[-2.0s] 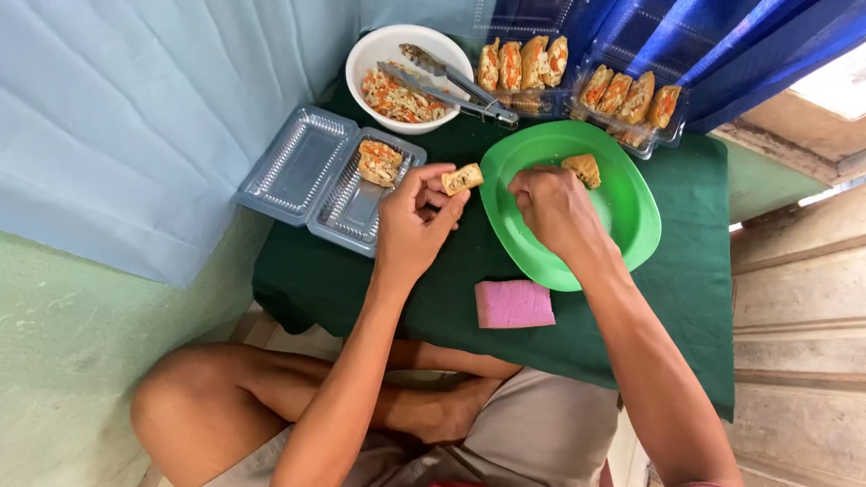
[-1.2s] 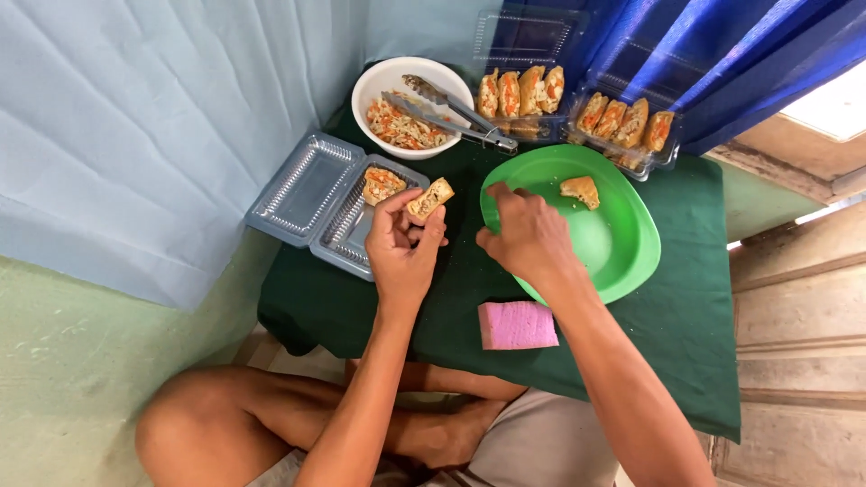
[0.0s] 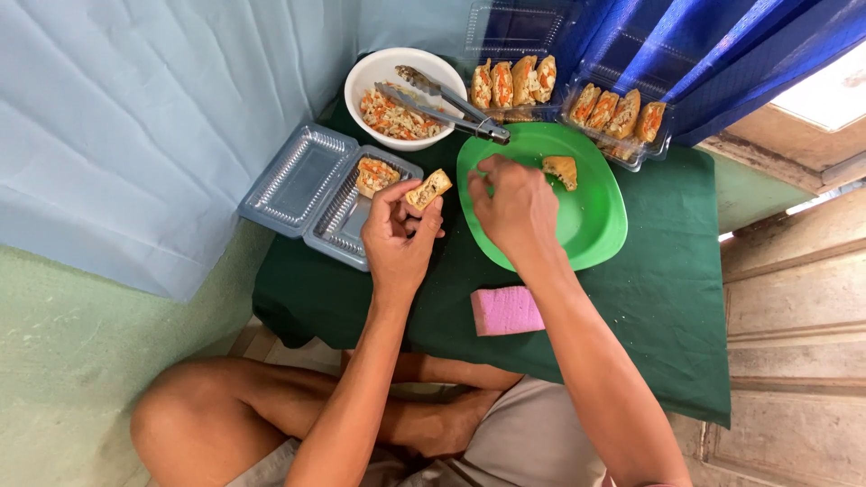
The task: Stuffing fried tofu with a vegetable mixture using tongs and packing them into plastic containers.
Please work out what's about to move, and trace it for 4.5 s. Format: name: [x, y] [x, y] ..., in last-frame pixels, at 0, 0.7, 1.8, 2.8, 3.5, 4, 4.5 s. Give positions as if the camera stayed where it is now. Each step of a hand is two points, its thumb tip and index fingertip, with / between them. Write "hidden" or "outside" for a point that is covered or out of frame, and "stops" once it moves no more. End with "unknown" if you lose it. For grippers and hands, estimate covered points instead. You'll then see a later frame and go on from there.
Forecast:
slit fried tofu piece: [428, 189] [449, 214] [450, 218] [451, 211] [360, 121] [336, 83] [348, 79]
metal tongs: [444, 107] [444, 107] [444, 107] [444, 107] [444, 107] [444, 107] [432, 78]
left hand: [437, 203]/[419, 184] [452, 226]/[443, 203] [457, 233]/[445, 208] [455, 226]/[445, 201] [368, 141]/[352, 114] [342, 105]/[329, 75] [350, 88]/[340, 71]
right hand: [478, 179]/[480, 179] [479, 203]/[478, 210] [476, 206]/[477, 213] [489, 185]/[478, 180] [442, 3]/[462, 56] outside/[437, 18] [451, 111]/[465, 87]

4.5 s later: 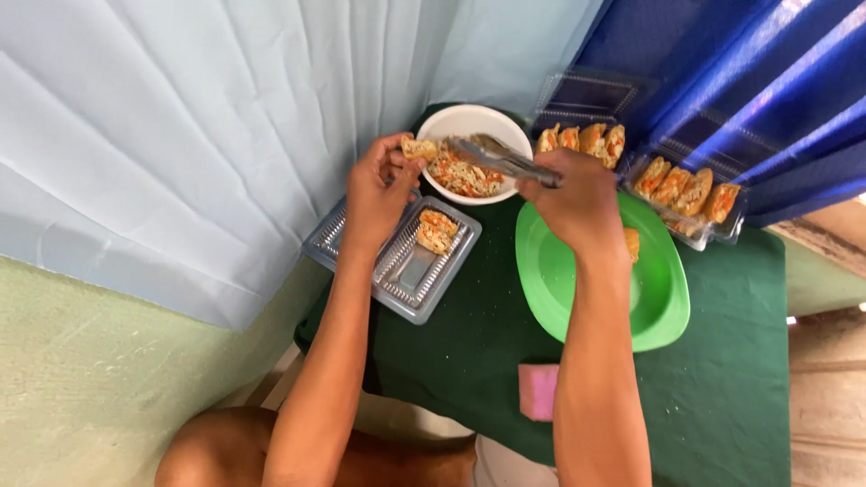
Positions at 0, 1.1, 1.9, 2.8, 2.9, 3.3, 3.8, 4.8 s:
metal tongs: [503, 160] [526, 154] [538, 156] [529, 153] [534, 152] [500, 163] [502, 165] [527, 150]
right hand: [517, 189]/[532, 165] [538, 151]/[549, 147] [544, 153]/[552, 145] [539, 149]/[548, 142] [538, 147]/[550, 140] [513, 156]/[521, 148] [512, 157]/[525, 147] [532, 149]/[542, 139]

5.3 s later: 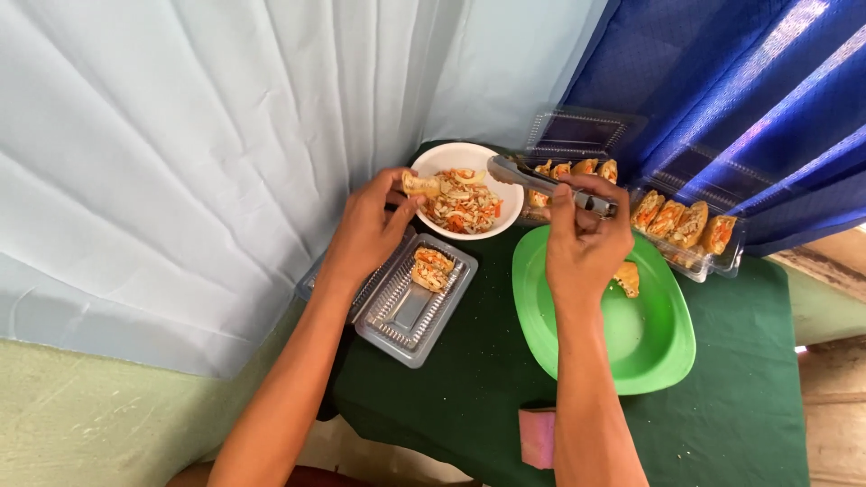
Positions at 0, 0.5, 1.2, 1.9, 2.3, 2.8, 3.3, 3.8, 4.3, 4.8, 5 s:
slit fried tofu piece: [421, 185] [453, 170] [440, 173] [433, 178] [435, 170] stops
metal tongs: [549, 187] [539, 190] [558, 182] [535, 186] [533, 193] [512, 195] [503, 197] [506, 195] [489, 199] [546, 185] [558, 178]
left hand: [419, 198]/[414, 176] [445, 177]/[441, 149] [438, 182]/[428, 147] [441, 195]/[437, 162] [435, 182]/[420, 154] [432, 181]/[416, 155] [432, 179]/[416, 153] [431, 178]/[415, 152] [431, 179]/[414, 153] [426, 178]/[417, 147] [426, 180]/[418, 147]
right hand: [561, 191]/[577, 182] [548, 188]/[557, 183] [593, 181]/[605, 177] [585, 181]/[601, 176] [558, 191]/[576, 183] [519, 194]/[535, 186] [518, 195]/[534, 186] [515, 192]/[526, 187] [497, 201]/[507, 190] [586, 182]/[600, 177] [612, 181]/[624, 179]

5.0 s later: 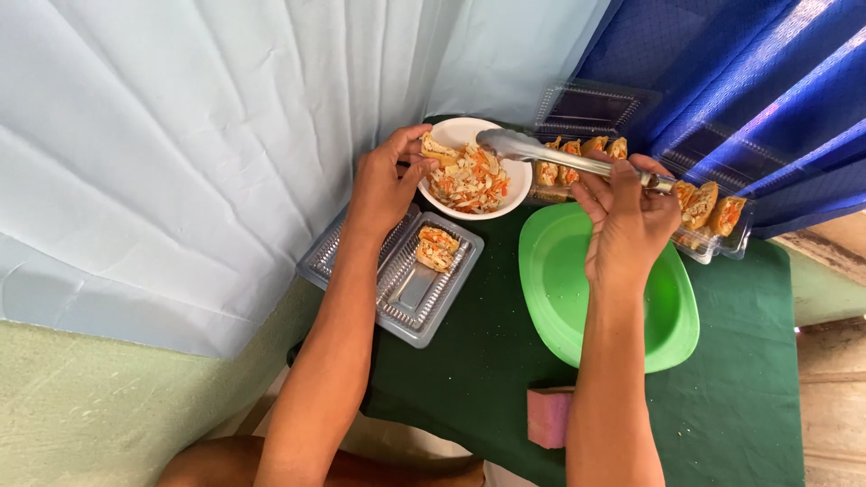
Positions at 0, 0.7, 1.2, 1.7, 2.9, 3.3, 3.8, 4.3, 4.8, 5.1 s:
metal tongs: [571, 161] [566, 159] [550, 171] [535, 176] [536, 163] [546, 170] [521, 181] [543, 167] [546, 167] [540, 172]
left hand: [435, 161]/[428, 127] [442, 171]/[444, 138] [441, 162]/[426, 134] [440, 163]/[425, 134] [442, 173]/[421, 151] [440, 165]/[419, 145] [441, 164]/[420, 138] [445, 173]/[422, 152] [444, 172]/[424, 151] [443, 171]/[433, 146]
right hand: [627, 165]/[639, 163] [622, 160]/[638, 157] [589, 166]/[608, 160] [561, 171]/[581, 159] [585, 161]/[603, 159] [581, 165]/[599, 161] [545, 171]/[562, 163] [596, 165]/[605, 164] [594, 163]/[612, 162] [570, 166]/[594, 160]

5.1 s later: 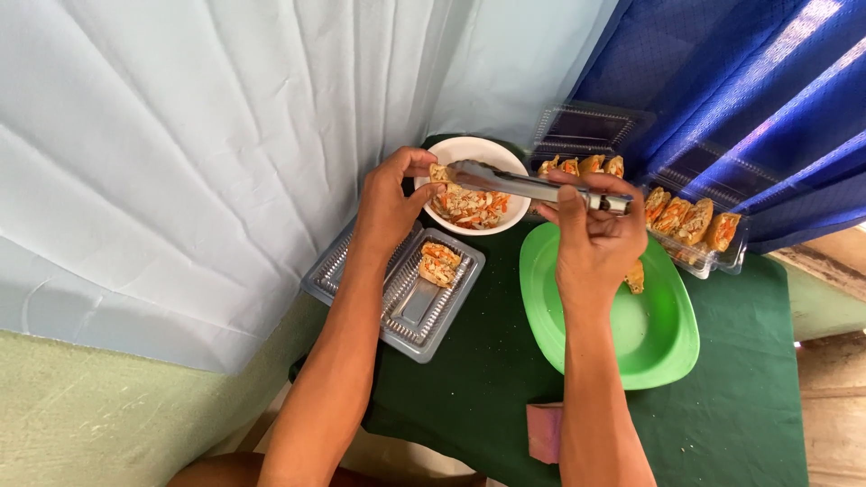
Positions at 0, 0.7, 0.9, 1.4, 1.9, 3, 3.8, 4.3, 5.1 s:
metal tongs: [539, 189] [532, 190] [556, 185] [540, 180] [533, 163] [536, 186] [551, 187] [538, 191] [547, 189]
right hand: [567, 183]/[590, 178] [534, 191]/[555, 174] [565, 185]/[570, 182] [541, 175]/[547, 176] [532, 158]/[548, 146] [546, 176]/[550, 177] [567, 186]/[577, 181] [549, 184]/[560, 179] [561, 187]/[570, 177]

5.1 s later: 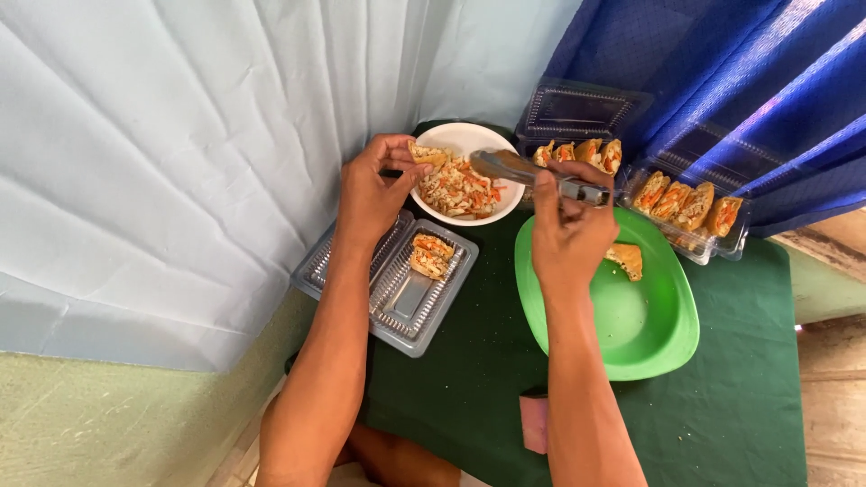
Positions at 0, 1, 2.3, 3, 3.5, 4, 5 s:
metal tongs: [539, 177] [509, 177] [531, 168] [517, 182] [514, 183] [552, 172] [549, 171]
right hand: [553, 174]/[563, 164] [514, 171]/[513, 222] [568, 168]/[579, 154] [525, 177]/[541, 165] [515, 178]/[527, 171] [582, 166]/[588, 157] [590, 169]/[602, 153]

